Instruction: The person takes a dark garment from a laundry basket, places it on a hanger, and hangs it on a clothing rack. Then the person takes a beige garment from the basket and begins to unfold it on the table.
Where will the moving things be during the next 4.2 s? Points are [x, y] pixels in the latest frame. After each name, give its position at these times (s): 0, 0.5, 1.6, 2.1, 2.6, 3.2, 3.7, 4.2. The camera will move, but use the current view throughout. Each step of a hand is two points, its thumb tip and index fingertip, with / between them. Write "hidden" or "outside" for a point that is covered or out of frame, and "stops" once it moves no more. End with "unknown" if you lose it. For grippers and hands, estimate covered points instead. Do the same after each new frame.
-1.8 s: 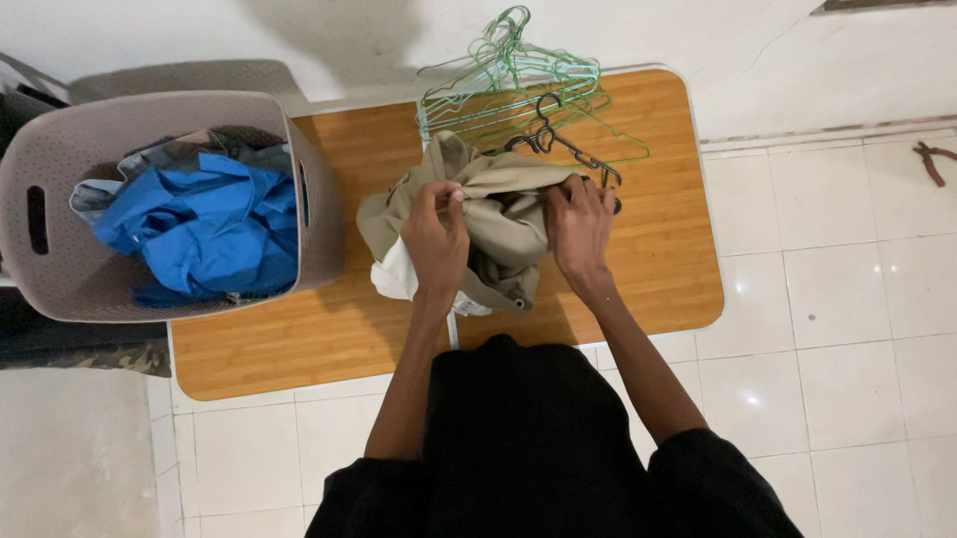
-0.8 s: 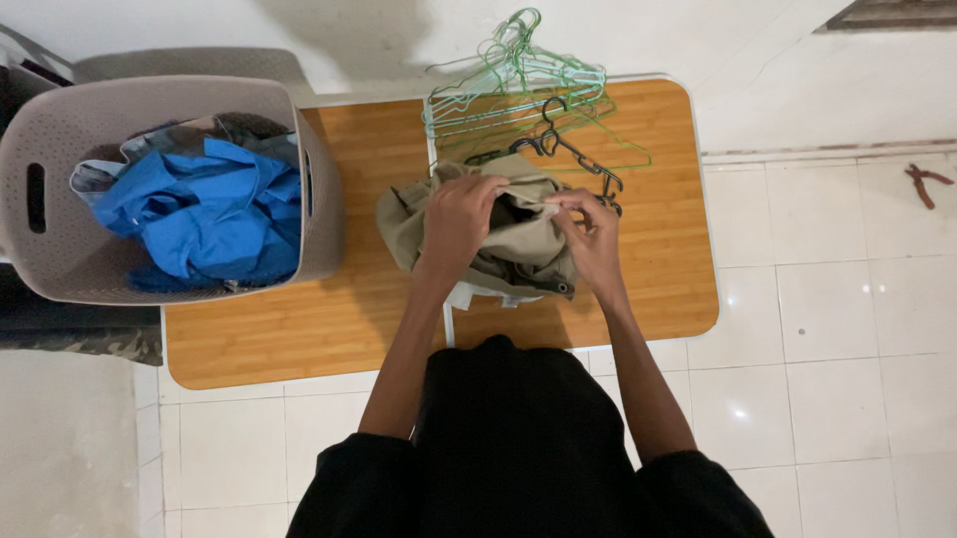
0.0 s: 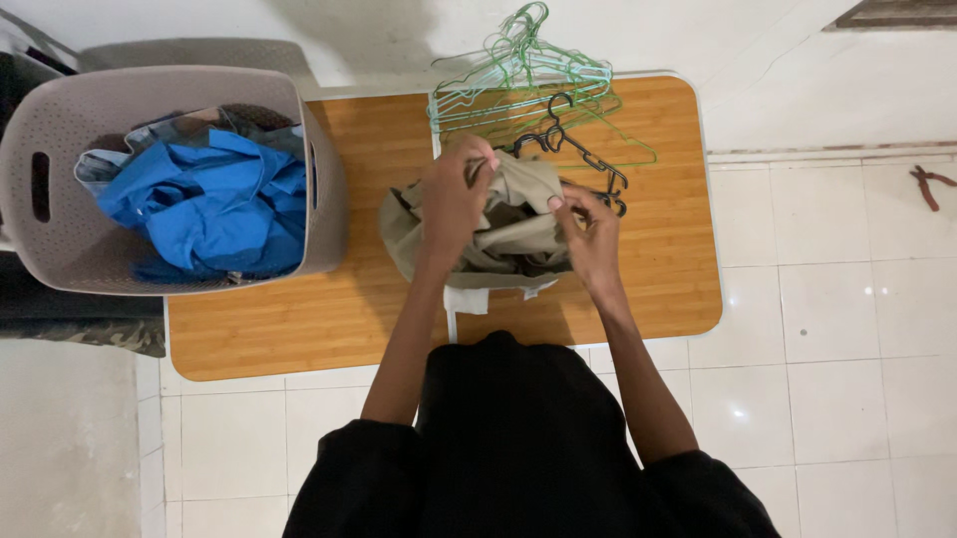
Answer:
beige trousers: [490, 224] [499, 222] [488, 234] [517, 232] [518, 228] [504, 228] [503, 234] [497, 233]
left hand: [491, 159]/[484, 149] [497, 188]/[499, 178] [483, 170]/[479, 168] [523, 214]/[533, 190] [520, 215]/[520, 207] [493, 216]/[500, 208] [512, 208]/[511, 195] [486, 200]/[487, 197]
right hand: [554, 201]/[552, 193] [549, 201]/[549, 180] [543, 208]/[543, 198] [577, 177]/[573, 181] [605, 159]/[603, 165] [563, 208]/[572, 184] [557, 205]/[557, 193] [581, 201]/[581, 194]

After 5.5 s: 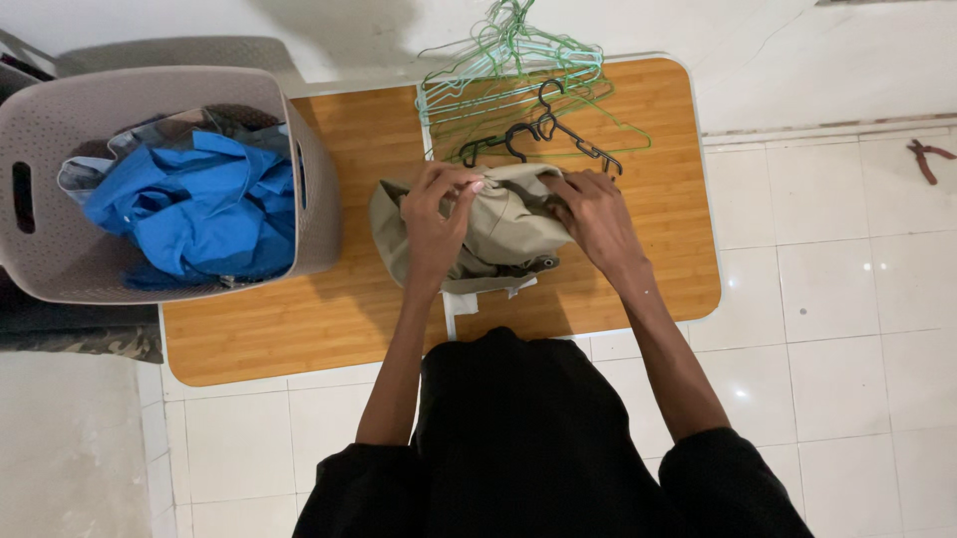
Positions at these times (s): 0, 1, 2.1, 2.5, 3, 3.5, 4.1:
left hand: [477, 184]/[475, 178] [451, 174]/[456, 170] [491, 170]/[487, 166] [465, 146]/[460, 145] [452, 144]/[458, 140] [493, 191]/[494, 189] [482, 197]/[469, 191]
right hand: [555, 211]/[548, 185] [583, 167]/[582, 171] [530, 209]/[534, 178] [540, 209]/[538, 191] [562, 199]/[568, 193] [549, 181]/[535, 160] [565, 159]/[565, 156]

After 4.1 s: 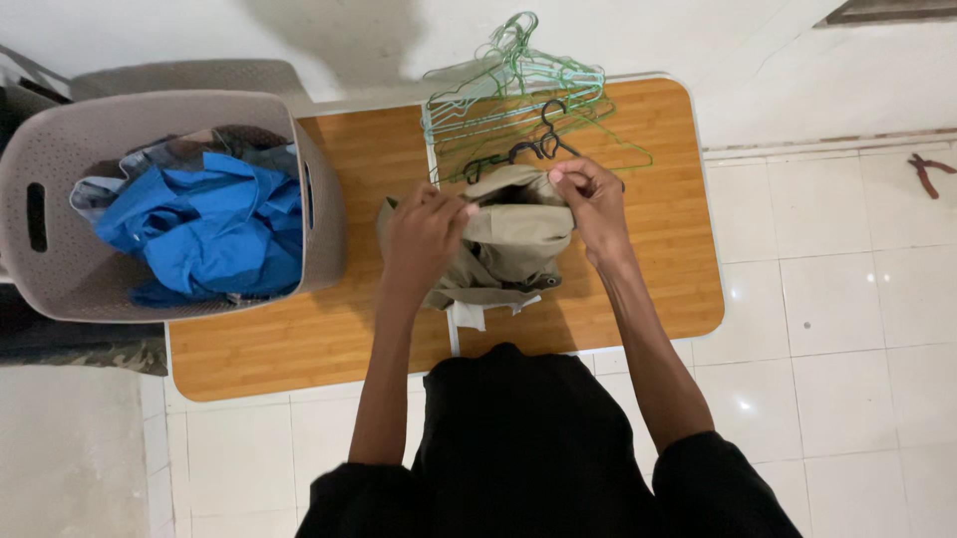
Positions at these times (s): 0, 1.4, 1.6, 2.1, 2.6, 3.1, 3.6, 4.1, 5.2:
beige trousers: [487, 239] [506, 235] [509, 236] [491, 234] [505, 236] [504, 227] [497, 221] [498, 228] [501, 229]
left hand: [474, 214]/[462, 209] [512, 193]/[510, 186] [513, 186]/[509, 184] [498, 182]/[489, 179] [518, 199]/[516, 184] [502, 216]/[495, 194] [484, 199]/[491, 192] [471, 201]/[465, 195] [493, 215]/[488, 203]
right hand: [555, 177]/[555, 174] [547, 187]/[552, 180] [533, 202]/[538, 193] [523, 214]/[531, 201] [530, 189]/[550, 166] [577, 173]/[590, 163] [545, 201]/[548, 183] [579, 178]/[580, 171] [556, 186]/[562, 183]

